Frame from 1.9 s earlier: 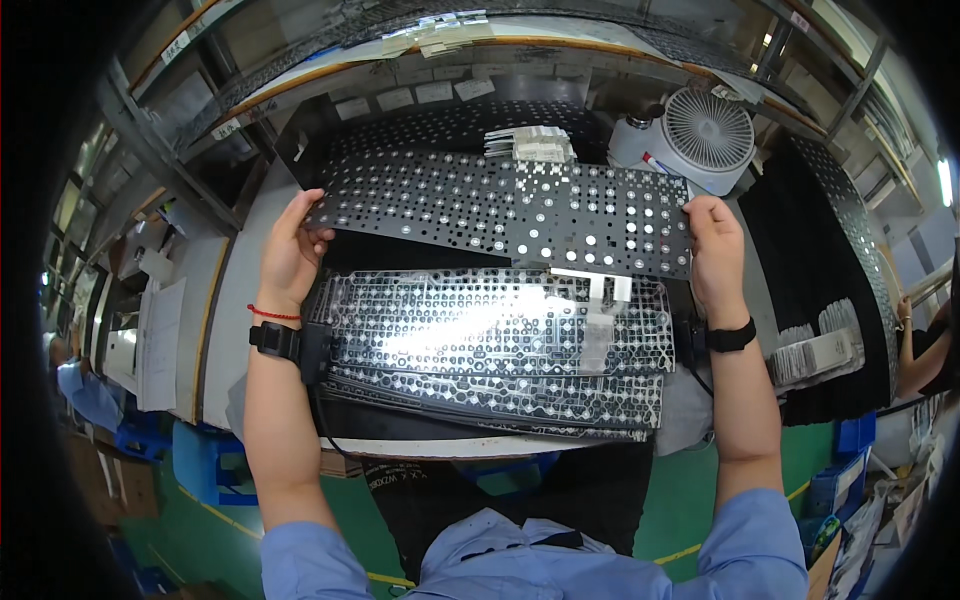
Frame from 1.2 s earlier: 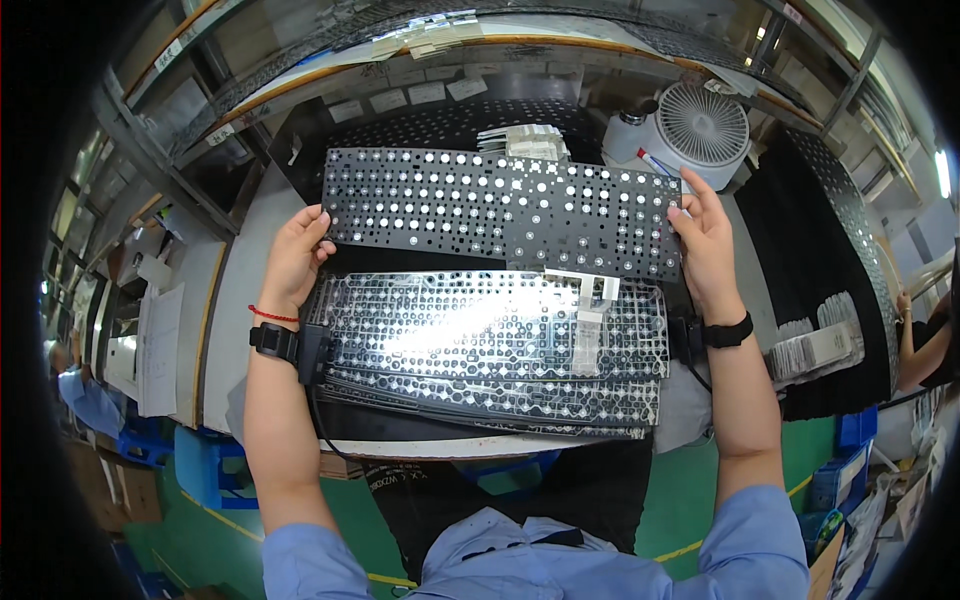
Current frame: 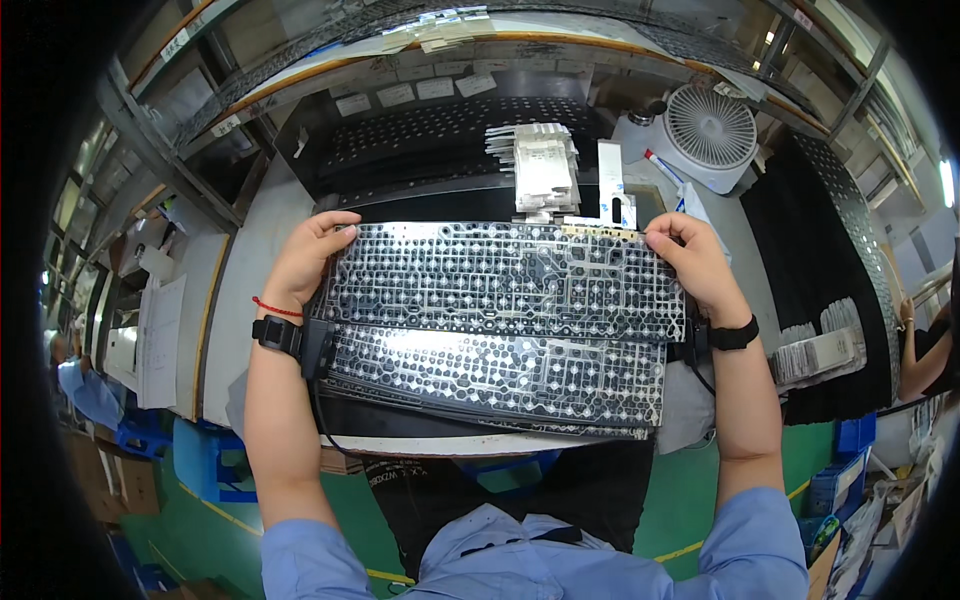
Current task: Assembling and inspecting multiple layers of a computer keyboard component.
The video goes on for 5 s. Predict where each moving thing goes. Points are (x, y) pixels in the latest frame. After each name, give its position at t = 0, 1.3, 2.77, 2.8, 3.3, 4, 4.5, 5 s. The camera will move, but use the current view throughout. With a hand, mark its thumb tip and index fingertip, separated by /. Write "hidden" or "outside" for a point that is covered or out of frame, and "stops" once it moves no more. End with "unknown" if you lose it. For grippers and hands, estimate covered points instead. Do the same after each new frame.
keyboard membrane sheet with black backing: (502, 279) (483, 342) (489, 343) (488, 341) (500, 325) (497, 321) (505, 310) (501, 251)
left hand: (351, 225)/(359, 218) (526, 581)/(532, 560) (548, 488)/(582, 448) (555, 483)/(587, 444) (506, 397)/(512, 391) (545, 519)/(576, 489) (328, 188)/(362, 180) (313, 199)/(342, 201)
right hand: (648, 237)/(646, 241) (609, 314)/(606, 296) (611, 303)/(605, 287) (611, 303)/(605, 288) (619, 282)/(613, 268) (619, 271)/(614, 262) (628, 263)/(623, 253) (652, 231)/(650, 229)

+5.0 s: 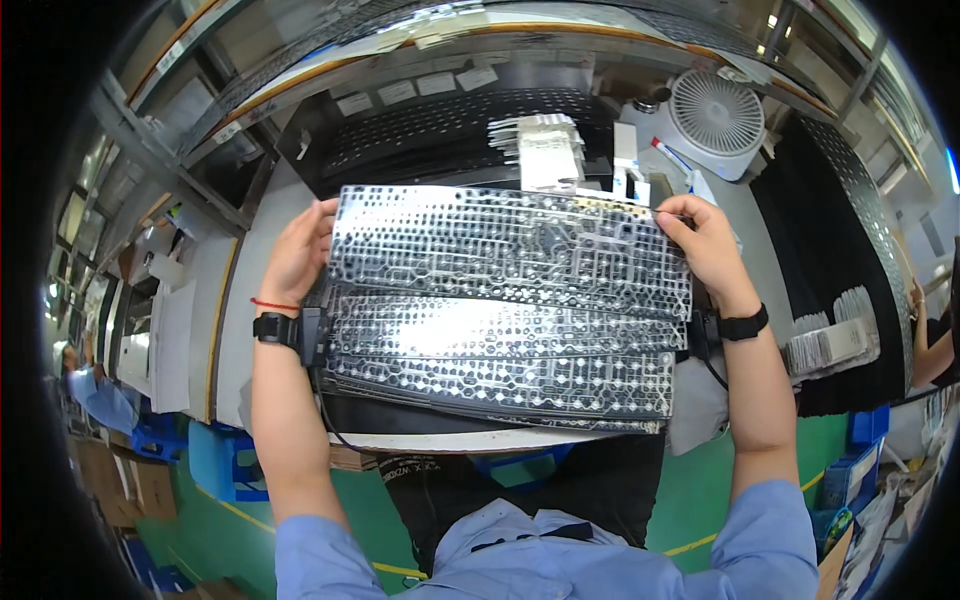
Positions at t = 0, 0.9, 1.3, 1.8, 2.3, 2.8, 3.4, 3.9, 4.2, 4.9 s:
keyboard membrane sheet with black backing: (507, 244) (502, 197) (501, 188) (507, 212) (507, 208) (457, 117) stops
keyboard membrane sheet with black backing: (502, 324) (502, 324) (502, 324) (502, 324) (502, 324) (502, 324) (511, 345) (520, 342) stops
left hand: (316, 200)/(346, 201) (323, 206)/(336, 209) (323, 210)/(334, 208) (325, 216)/(336, 203) (332, 212)/(349, 210) (292, 199)/(305, 183) (535, 376)/(528, 283) (544, 520)/(541, 507) (551, 400)/(565, 308) (546, 447)/(580, 368)
right hand: (659, 221)/(657, 219) (680, 195)/(668, 204) (688, 192)/(677, 200) (676, 201)/(674, 185) (681, 197)/(675, 185) (648, 231)/(645, 227) (622, 314)/(633, 304) (620, 300)/(627, 290) stops

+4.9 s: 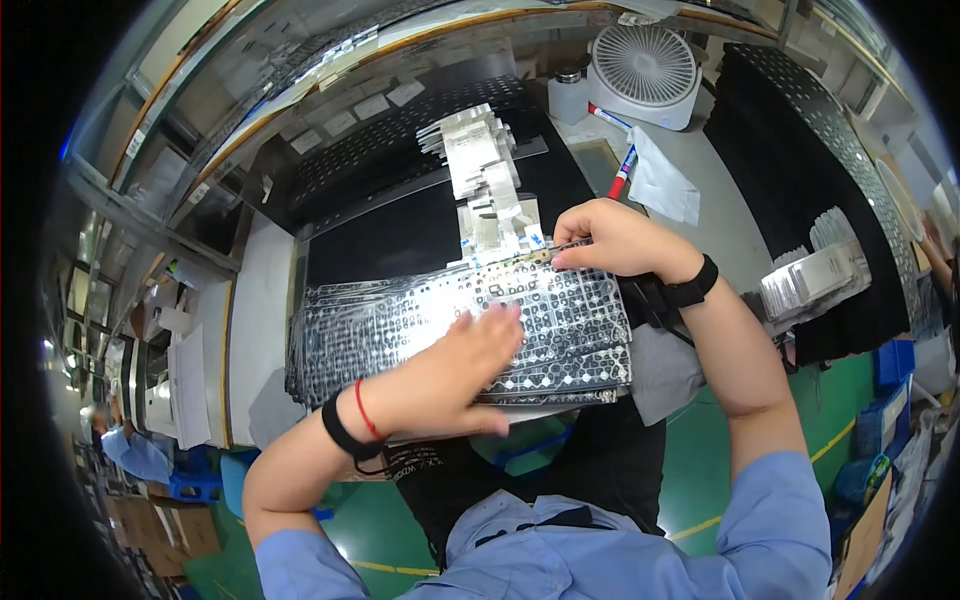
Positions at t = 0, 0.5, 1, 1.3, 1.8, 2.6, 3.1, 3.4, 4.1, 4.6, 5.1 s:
keyboard membrane sheet with black backing: (459, 322) (460, 322) (459, 327) (460, 325) (461, 323) (461, 320) (467, 319) (473, 313) (469, 319) (470, 315) (466, 303)
left hand: (503, 427)/(525, 345) (524, 464)/(555, 406) (512, 541)/(548, 508) (517, 431)/(492, 408) (494, 519)/(511, 482) (515, 426)/(522, 366) (508, 405)/(519, 341) (506, 398)/(521, 360) (487, 375)/(502, 364) (499, 440)/(507, 434) (460, 409)/(450, 400)

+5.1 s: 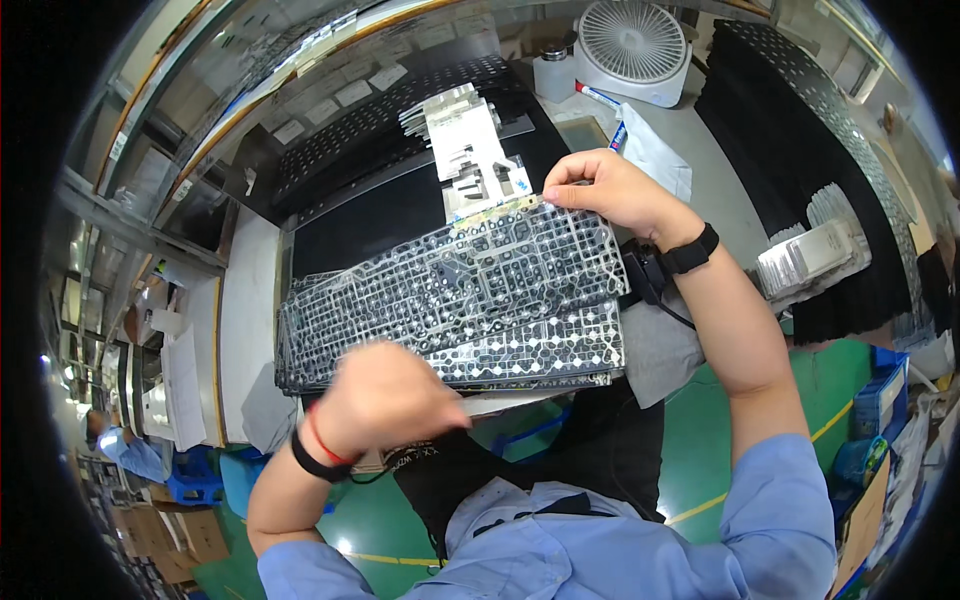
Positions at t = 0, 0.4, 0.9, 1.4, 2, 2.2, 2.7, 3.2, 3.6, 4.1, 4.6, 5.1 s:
keyboard membrane sheet with black backing: (453, 286) (446, 223) (434, 229) (414, 193) (419, 185) (400, 169) (359, 131) stops
keyboard membrane sheet with black backing: hidden (453, 329) (453, 329) (453, 329) (453, 329) (453, 329) (452, 331) (453, 327) (448, 328) (463, 266) (452, 226) (445, 208)
left hand: (448, 395)/(437, 386) (276, 233)/(286, 223) (292, 230)/(304, 241) (274, 224)/(286, 230) (278, 229)/(285, 222) (266, 228)/(272, 222) (254, 229)/(267, 216) (261, 228)/(277, 218) (263, 227)/(282, 217) (305, 265)/(311, 234) (289, 241)/(306, 235) (295, 236)/(305, 235)
right hand: (549, 197)/(548, 201) (566, 160)/(564, 163) (580, 163)/(580, 165) (591, 134)/(588, 147) (587, 138)/(588, 127) (580, 140)/(582, 138) (580, 275)/(600, 232) (585, 266)/(583, 226) (584, 267)/(571, 221) (580, 171)/(576, 145) (597, 132)/(597, 134) (597, 129)/(598, 134)

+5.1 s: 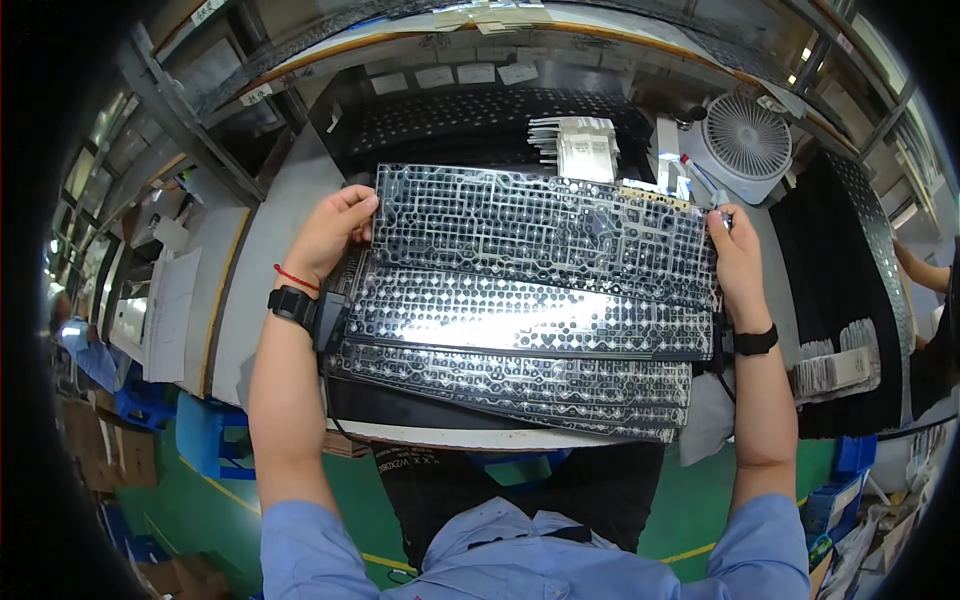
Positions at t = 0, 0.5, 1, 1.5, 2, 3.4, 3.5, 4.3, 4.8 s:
keyboard membrane sheet with black backing: (543, 229) (532, 194) (541, 182) (535, 207) (494, 119) stops
keyboard membrane sheet with black backing: (528, 315) (528, 315) (528, 315) (528, 315) (528, 315) (547, 242) (547, 242) (552, 246) (533, 250)
left hand: (374, 198)/(384, 202) (360, 185)/(368, 189) (322, 169)/(345, 178) (357, 188)/(366, 185) (325, 171)/(341, 162) (370, 199)/(380, 200) stops
right hand: (711, 213)/(708, 216) (706, 214)/(695, 220) (720, 210)/(708, 213) (705, 221)/(706, 204) (675, 262)/(671, 241) (690, 230)/(688, 217) (690, 230)/(690, 214) (634, 307)/(628, 248) (658, 279)/(654, 234)

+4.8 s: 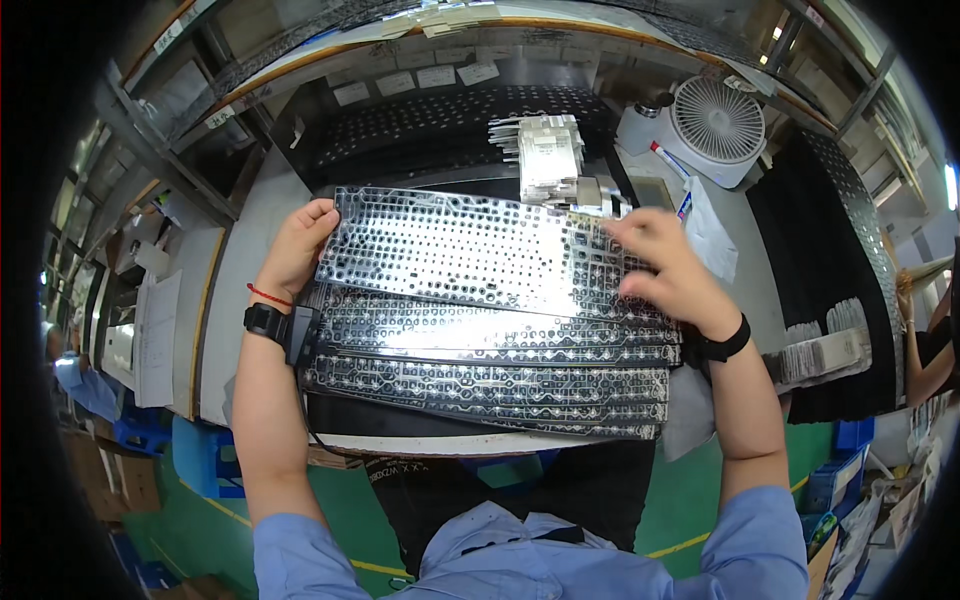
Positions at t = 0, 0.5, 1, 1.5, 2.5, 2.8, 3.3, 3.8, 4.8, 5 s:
keyboard membrane sheet with black backing: (495, 252) (497, 245) (496, 251) (494, 213) (496, 251) (498, 250) (500, 253) (500, 235) (500, 198) (506, 193)
left hand: (336, 213)/(346, 214) (334, 211)/(346, 211) (335, 211)/(344, 211) (323, 204)/(334, 202) (334, 210)/(343, 208) (334, 209)/(343, 208) (332, 210)/(344, 208) (331, 208)/(343, 206) (306, 190)/(319, 184) (326, 202)/(334, 192)
right hand: (629, 272)/(622, 226) (643, 246)/(642, 205) (647, 245)/(654, 222) (681, 197)/(667, 216) (624, 269)/(645, 225) (625, 258)/(646, 235) (659, 218)/(653, 222) (710, 411)/(642, 357) (708, 208)/(701, 200) (692, 211)/(695, 183)

